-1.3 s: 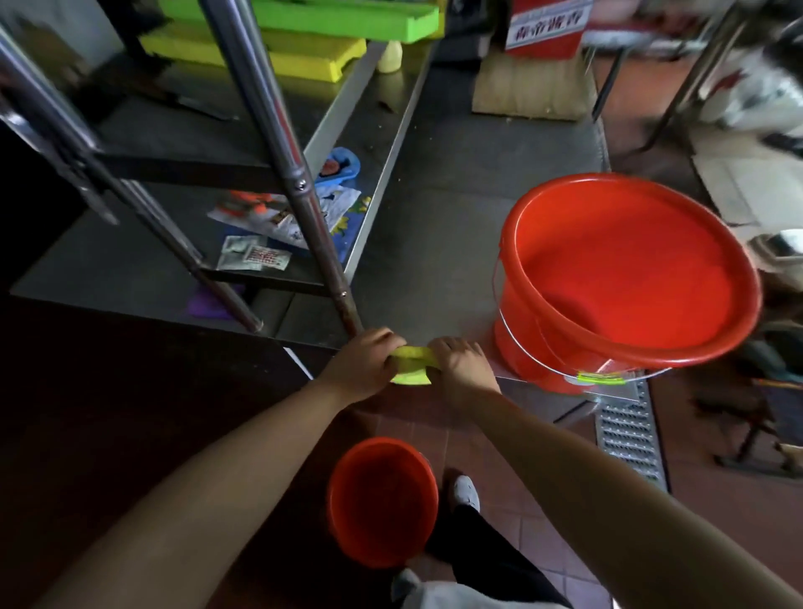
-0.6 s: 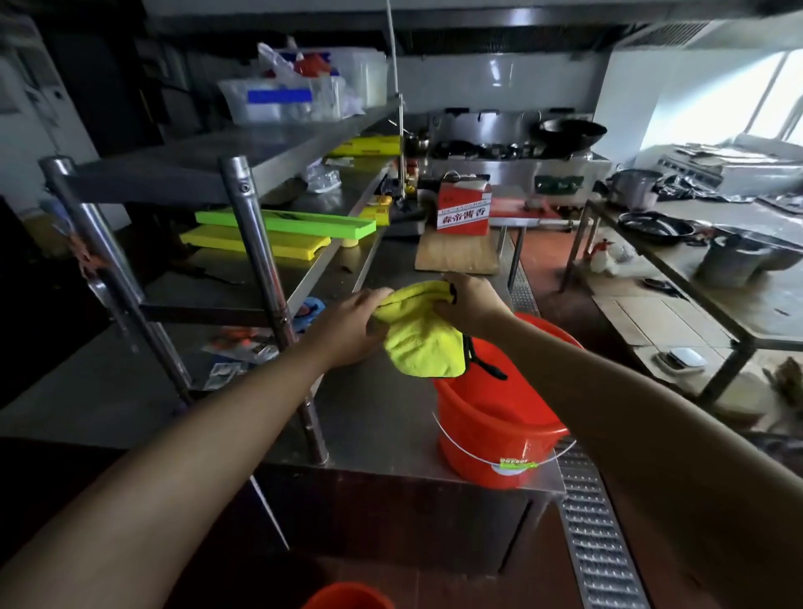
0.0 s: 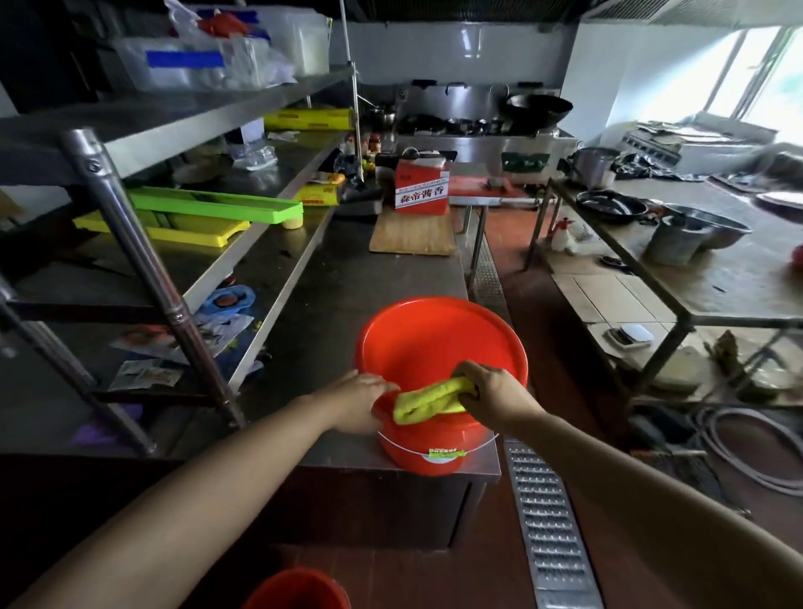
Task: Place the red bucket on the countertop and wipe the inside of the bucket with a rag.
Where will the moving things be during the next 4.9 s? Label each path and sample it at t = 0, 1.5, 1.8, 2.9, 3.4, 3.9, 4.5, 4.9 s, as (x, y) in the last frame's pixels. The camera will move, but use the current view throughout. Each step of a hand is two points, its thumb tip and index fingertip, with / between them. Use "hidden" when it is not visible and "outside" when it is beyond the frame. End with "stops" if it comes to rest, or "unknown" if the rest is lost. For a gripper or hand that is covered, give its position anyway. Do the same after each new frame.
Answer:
yellow rag with black trim: (433, 399) (459, 423) (457, 422) (443, 429) (466, 425) (458, 431) (465, 427) (455, 420)
left hand: (386, 418)/(398, 383) (375, 404)/(391, 395) (418, 437)/(423, 411) (374, 412)/(380, 398) (377, 414)/(388, 399) (417, 433)/(415, 419) (409, 431)/(414, 418) (415, 438)/(419, 412)
right hand: (466, 400)/(453, 380) (450, 445)/(442, 403) (443, 442)/(441, 411) (432, 443)/(437, 400) (461, 434)/(447, 399) (459, 448)/(447, 403) (456, 444)/(457, 406) (441, 434)/(447, 402)

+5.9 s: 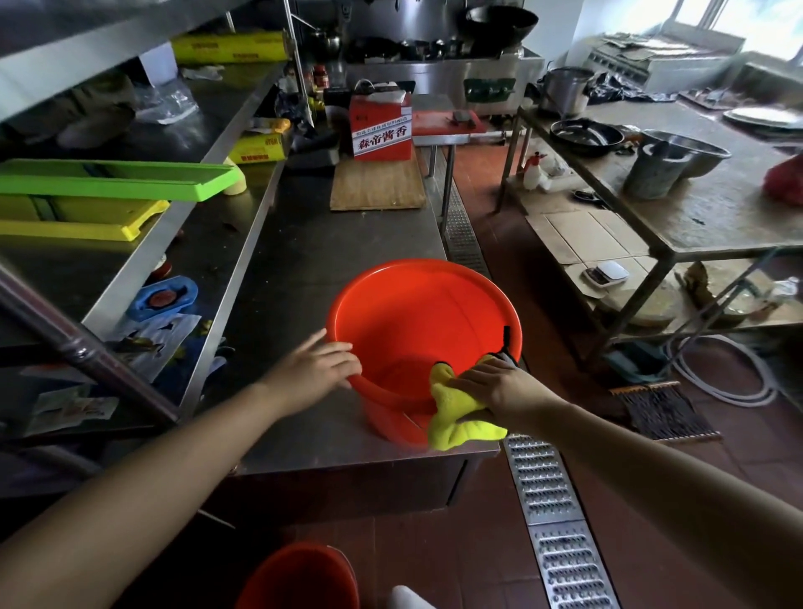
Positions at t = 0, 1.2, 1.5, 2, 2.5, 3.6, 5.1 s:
large red bucket: (423, 344) (431, 327) (428, 332) (452, 389) (458, 394) (475, 425) (483, 415)
yellow rag with black trim: (460, 409) (471, 384) (476, 415) (484, 492) (472, 480) (458, 469) (463, 439)
left hand: (344, 385)/(359, 369) (384, 377)/(386, 358) (413, 424)/(404, 396) (415, 513)/(390, 494) (412, 536)/(407, 511) (397, 543)/(400, 506) (408, 539)/(407, 504)
right hand: (461, 419)/(452, 378) (475, 394)/(457, 357) (473, 419)/(452, 385) (473, 485)/(462, 465) (494, 526)/(478, 500) (435, 485)/(428, 451) (446, 450)/(445, 428)

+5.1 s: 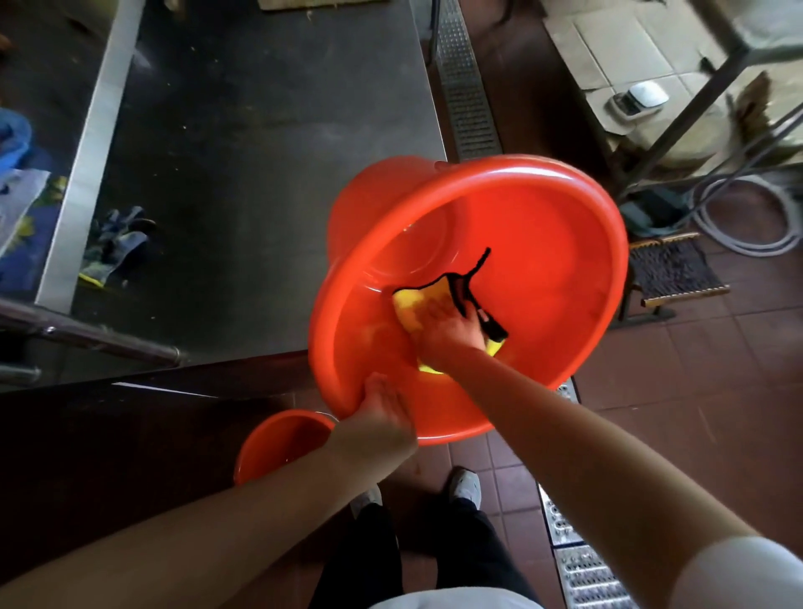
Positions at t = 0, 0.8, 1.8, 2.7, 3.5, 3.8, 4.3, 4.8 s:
large red bucket: (462, 289) (473, 287) (461, 284) (457, 290) (422, 258) (425, 253) (431, 265) (447, 275)
yellow rag with black trim: (439, 316) (446, 337) (441, 363) (434, 373) (453, 356) (457, 355) (452, 356) (471, 337)
left hand: (369, 432)/(366, 395) (388, 416)/(373, 383) (366, 428)/(366, 393) (365, 413)/(353, 396) (331, 375)/(349, 322) (421, 414)/(391, 360) (366, 400)/(355, 391) (386, 455)/(359, 405)
right hand: (418, 330)/(418, 304) (423, 356)/(422, 332) (424, 381)/(418, 345) (423, 410)/(412, 366) (475, 411)/(454, 377) (473, 408)/(452, 369) (443, 407)/(442, 353) (463, 369)/(458, 344)

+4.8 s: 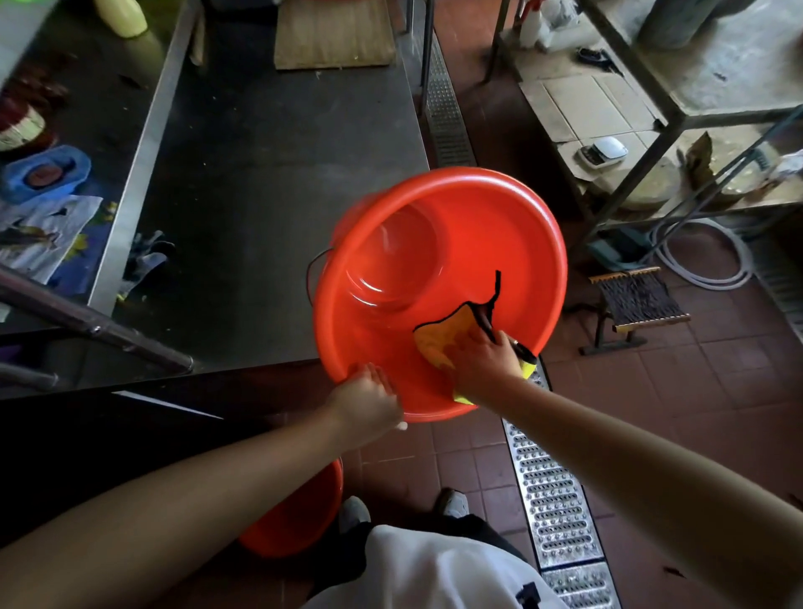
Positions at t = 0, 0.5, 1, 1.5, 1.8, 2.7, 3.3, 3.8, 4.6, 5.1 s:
large red bucket: (438, 289) (444, 296) (449, 301) (438, 296) (445, 296) (440, 285) (444, 279) (434, 270) (421, 270) (439, 287)
yellow rag with black trim: (458, 344) (427, 350) (413, 345) (419, 324) (421, 310) (432, 349) (414, 318) (433, 359) (452, 349) (462, 336)
left hand: (385, 444)/(362, 399) (372, 420)/(363, 394) (362, 426)/(362, 395) (361, 406)/(364, 385) (356, 399)/(364, 379) (375, 411)/(369, 382) (365, 392)/(365, 384) (365, 392)/(351, 381) (417, 402)/(392, 357) (375, 423)/(366, 397)
right hand: (451, 371)/(447, 350) (415, 379)/(403, 346) (411, 373)/(396, 339) (419, 350)/(411, 328) (407, 340)/(403, 323) (423, 382)/(410, 345) (405, 344)/(400, 327) (443, 424)/(422, 362) (467, 397)/(445, 360) (451, 361)/(443, 337)

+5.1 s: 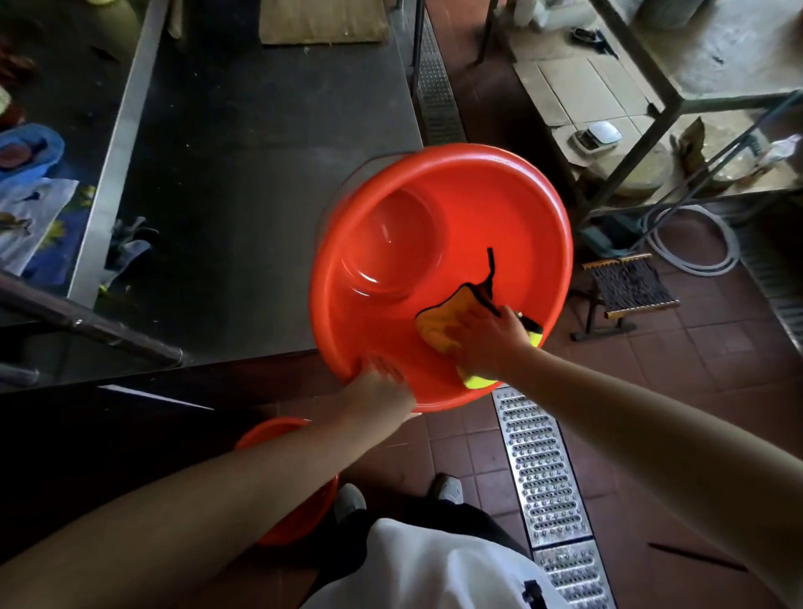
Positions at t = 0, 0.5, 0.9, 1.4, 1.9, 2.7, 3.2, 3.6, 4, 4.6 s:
yellow rag with black trim: (462, 326) (458, 318) (450, 308) (436, 300) (423, 319) (414, 305) (417, 317) (429, 361) (468, 342) (465, 342)
left hand: (375, 416)/(366, 390) (413, 441)/(377, 391) (409, 432)/(378, 383) (390, 421)/(370, 377) (396, 414)/(369, 376) (405, 408)/(376, 374) (372, 414)/(367, 384) (369, 402)/(358, 373) (342, 357)/(342, 334) (424, 391)/(394, 348)
right hand: (451, 352)/(442, 327) (452, 344)/(445, 323) (447, 332)/(441, 316) (426, 322)/(423, 319) (421, 338)/(415, 331) (409, 325)/(408, 323) (412, 337)/(401, 325) (418, 427)/(413, 363) (493, 382)/(476, 361) (457, 387)/(451, 348)

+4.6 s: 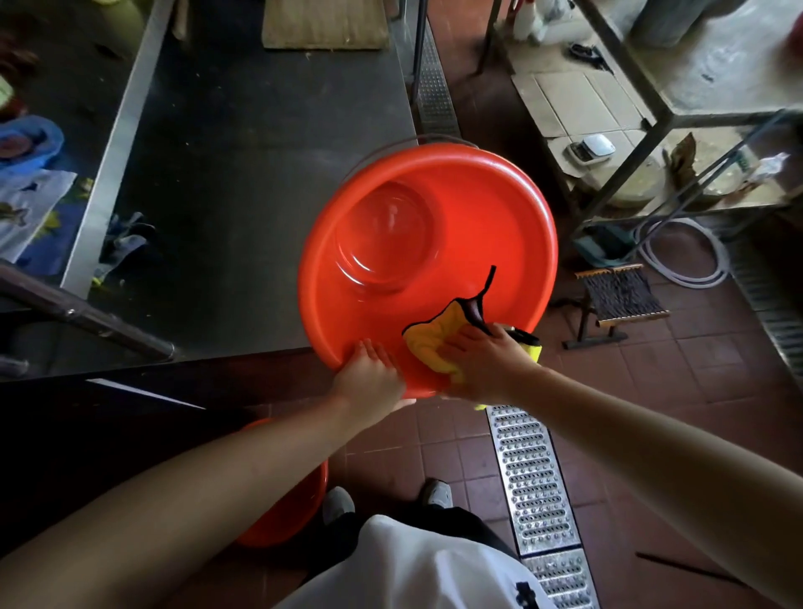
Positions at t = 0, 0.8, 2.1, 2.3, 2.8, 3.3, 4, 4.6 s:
large red bucket: (427, 269) (430, 277) (443, 280) (446, 284) (435, 280) (430, 265) (431, 268) (405, 255)
yellow rag with black trim: (454, 342) (449, 316) (425, 291) (409, 301) (438, 354) (420, 323) (416, 333) (443, 331)
left hand: (412, 389)/(384, 347) (369, 402)/(353, 379) (350, 398)/(350, 367) (352, 402)/(355, 367) (372, 374)/(368, 348) (367, 402)/(348, 384) (353, 395)/(338, 376) (326, 355)/(322, 313)
right hand: (445, 386)/(441, 348) (445, 347)/(435, 323) (418, 312)/(418, 309) (398, 328)/(401, 316) (424, 383)/(414, 353) (409, 345)/(397, 314) (405, 353)/(389, 326) (462, 368)/(439, 337)

